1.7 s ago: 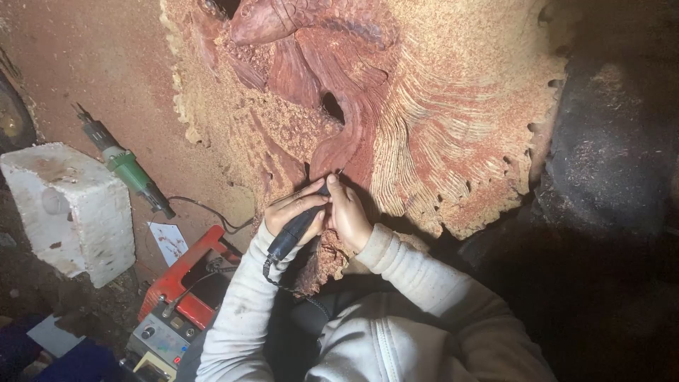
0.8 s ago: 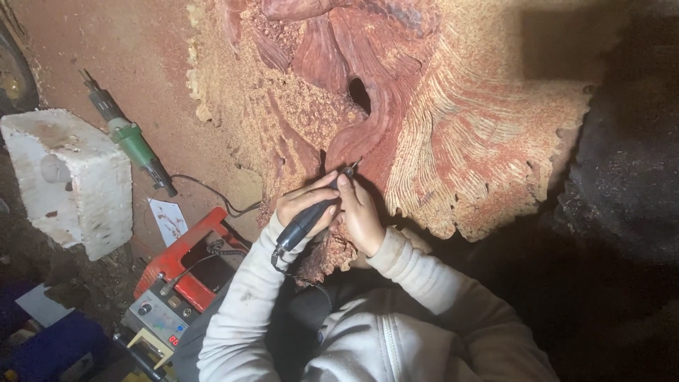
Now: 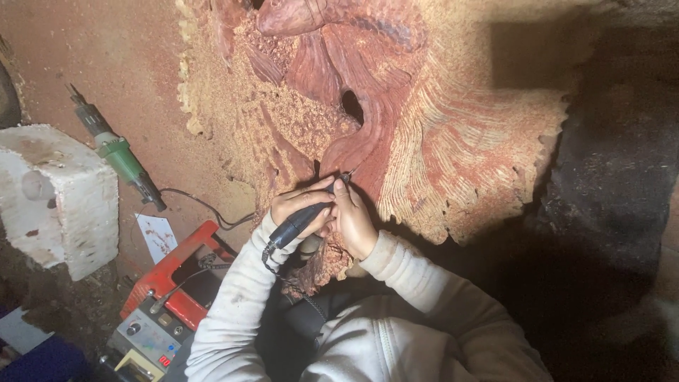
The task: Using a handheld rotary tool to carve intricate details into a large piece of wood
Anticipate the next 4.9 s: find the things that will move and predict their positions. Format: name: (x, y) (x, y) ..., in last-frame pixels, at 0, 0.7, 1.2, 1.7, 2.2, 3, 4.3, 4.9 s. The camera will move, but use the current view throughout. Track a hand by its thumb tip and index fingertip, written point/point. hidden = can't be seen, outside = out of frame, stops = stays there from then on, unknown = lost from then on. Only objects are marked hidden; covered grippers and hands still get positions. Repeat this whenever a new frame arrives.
black handheld rotary carving tool: (300, 221) (312, 204) (302, 218) (290, 236) (303, 231) (299, 234) (295, 241) (294, 244)
left hand: (328, 211)/(335, 202) (336, 201)/(343, 186) (329, 213)/(333, 198) (316, 225)/(318, 217) (330, 219)/(333, 211) (326, 223)/(329, 215) (324, 228)/(327, 219) (322, 230)/(327, 223)
right hand: (341, 182)/(331, 181) (352, 169)/(330, 176) (341, 182)/(321, 187) (324, 191)/(312, 199) (340, 187)/(328, 190) (334, 192)/(322, 196) (331, 199)/(315, 209) (329, 203)/(315, 214)

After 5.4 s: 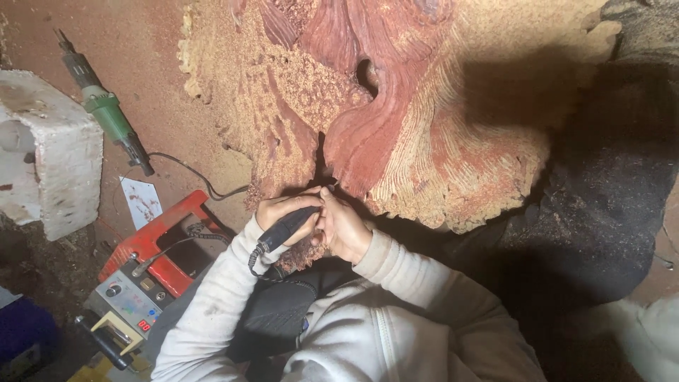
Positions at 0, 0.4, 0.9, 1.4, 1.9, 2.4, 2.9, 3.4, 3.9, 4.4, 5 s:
black handheld rotary carving tool: (286, 226) (311, 224) (341, 194) (329, 206) (400, 202) (449, 157) (459, 142) (456, 140) (456, 144) (451, 154) (447, 160)
left hand: (314, 214)/(320, 206) (337, 209)/(339, 196) (367, 176)/(375, 169) (354, 190)/(359, 182) (416, 185)/(414, 173) (464, 133)/(449, 125) (469, 119)/(449, 112) (469, 117)/(450, 111) (468, 121)/(451, 115) (465, 131)/(448, 125) (459, 132)/(446, 127)
right hand: (326, 186)/(314, 200) (338, 171)/(324, 183) (376, 139)/(357, 151) (360, 153)/(344, 166) (404, 146)/(391, 154) (422, 95)/(417, 114) (417, 81)/(423, 104) (416, 79)/(425, 104) (419, 84)/(423, 109) (418, 91)/(422, 115) (416, 95)/(421, 123)

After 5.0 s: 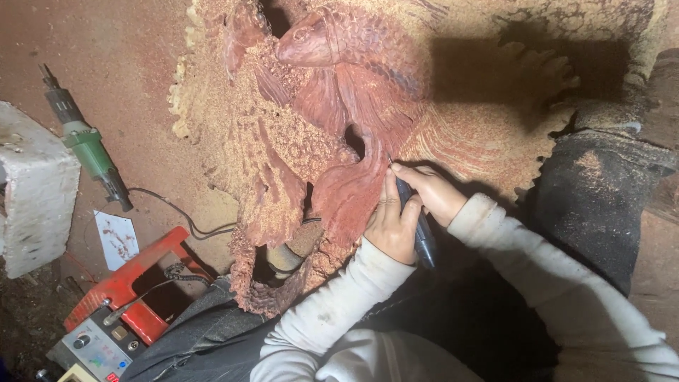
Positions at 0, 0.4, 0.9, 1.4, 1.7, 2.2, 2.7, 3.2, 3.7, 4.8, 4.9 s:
black handheld rotary carving tool: (417, 225) (412, 231) (409, 237) (405, 240) (403, 243) (374, 259) (369, 245) (366, 245) (362, 249) (351, 258) (351, 258)
left hand: (427, 203)/(416, 198) (421, 211)/(413, 206) (417, 216)/(411, 212) (416, 219)/(408, 213) (415, 223)/(407, 215) (395, 248)/(388, 237) (383, 230)/(383, 224) (380, 228)/(379, 224) (377, 233)/(375, 228) (367, 244)/(367, 238) (367, 246)/(366, 238)
right hand: (390, 164)/(394, 186) (394, 169)/(393, 191) (391, 175)/(389, 196) (389, 179)/(388, 199) (389, 181)/(388, 203) (377, 203)/(370, 221) (379, 188)/(368, 209) (375, 185)/(366, 210) (374, 192)/(365, 216) (366, 197)/(359, 222) (365, 199)/(358, 223)

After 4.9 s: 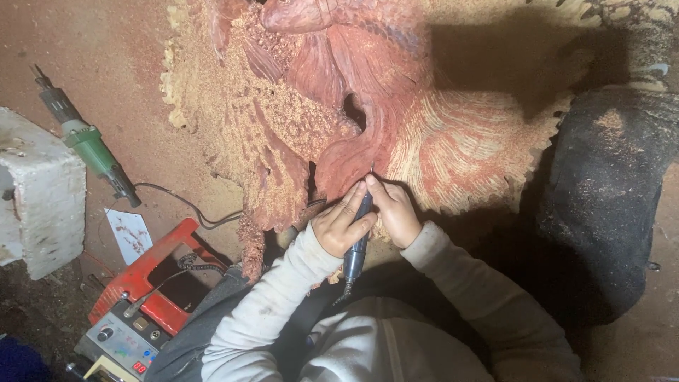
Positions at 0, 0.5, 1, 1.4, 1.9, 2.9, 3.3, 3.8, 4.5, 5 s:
black handheld rotary carving tool: (358, 237) (355, 240) (342, 246) (340, 229) (326, 234) (328, 235) (327, 236) stops
left hand: (373, 223)/(371, 214) (371, 226)/(368, 217) (359, 229)/(358, 223) (362, 213)/(363, 212) (347, 215)/(350, 220) (348, 225)/(350, 219) (345, 225)/(347, 221) (341, 225)/(345, 225) (339, 225)/(342, 229) (341, 222)/(343, 223)
right hand: (368, 174)/(363, 201) (368, 179)/(363, 204) (358, 186)/(348, 206) (373, 179)/(360, 190) (358, 182)/(346, 196) (358, 182)/(347, 201) (355, 185)/(344, 202) (349, 187)/(348, 212) (344, 187)/(346, 213) (351, 186)/(348, 210)

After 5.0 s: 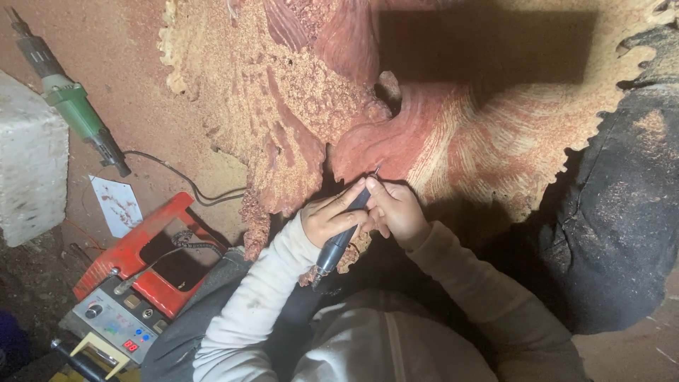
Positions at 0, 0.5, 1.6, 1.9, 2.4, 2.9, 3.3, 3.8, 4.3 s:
black handheld rotary carving tool: (341, 232) (338, 234) (338, 241) (341, 250) (349, 241) (353, 247) (364, 258) (366, 248) (365, 249)
left hand: (362, 216)/(363, 216) (357, 218)/(359, 220) (356, 226)/(359, 229) (359, 235)/(361, 235) (363, 235)/(367, 232) (368, 233)/(373, 234) (377, 240)/(381, 245) (379, 234)/(383, 238) (377, 233)/(381, 237)
right hand: (371, 176)/(364, 200) (369, 180)/(362, 201) (360, 187)/(357, 209) (362, 194)/(360, 204) (365, 197)/(360, 215) (366, 206)/(359, 223) (378, 205)/(370, 223) stops

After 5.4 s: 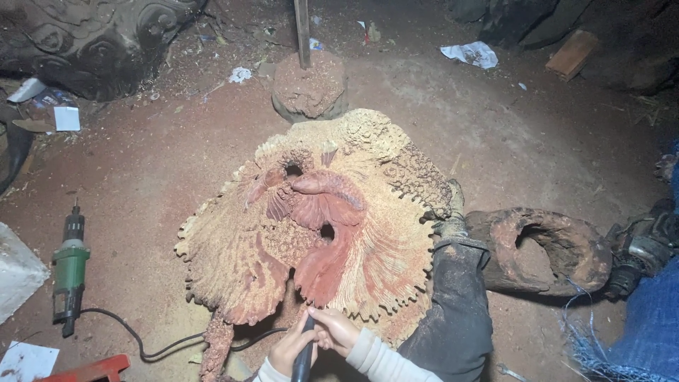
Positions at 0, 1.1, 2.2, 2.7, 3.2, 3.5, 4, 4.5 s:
black handheld rotary carving tool: (303, 352) (306, 347) (304, 350) (304, 350) (303, 351) (304, 351) (303, 358) (301, 372)
left hand: (313, 343)/(316, 333) (315, 343)/(317, 337) (313, 345)/(315, 337) (313, 346)/(315, 335) (312, 346)/(315, 338) (313, 346)/(315, 339) (312, 348)/(315, 343) (312, 354)/(314, 354)
right hand: (313, 309)/(311, 325) (312, 310)/(307, 325) (312, 311)/(308, 327) (312, 311)/(308, 327) (310, 311)/(308, 328) (310, 312)/(307, 327) (310, 316)/(304, 330) (309, 323)/(304, 337)

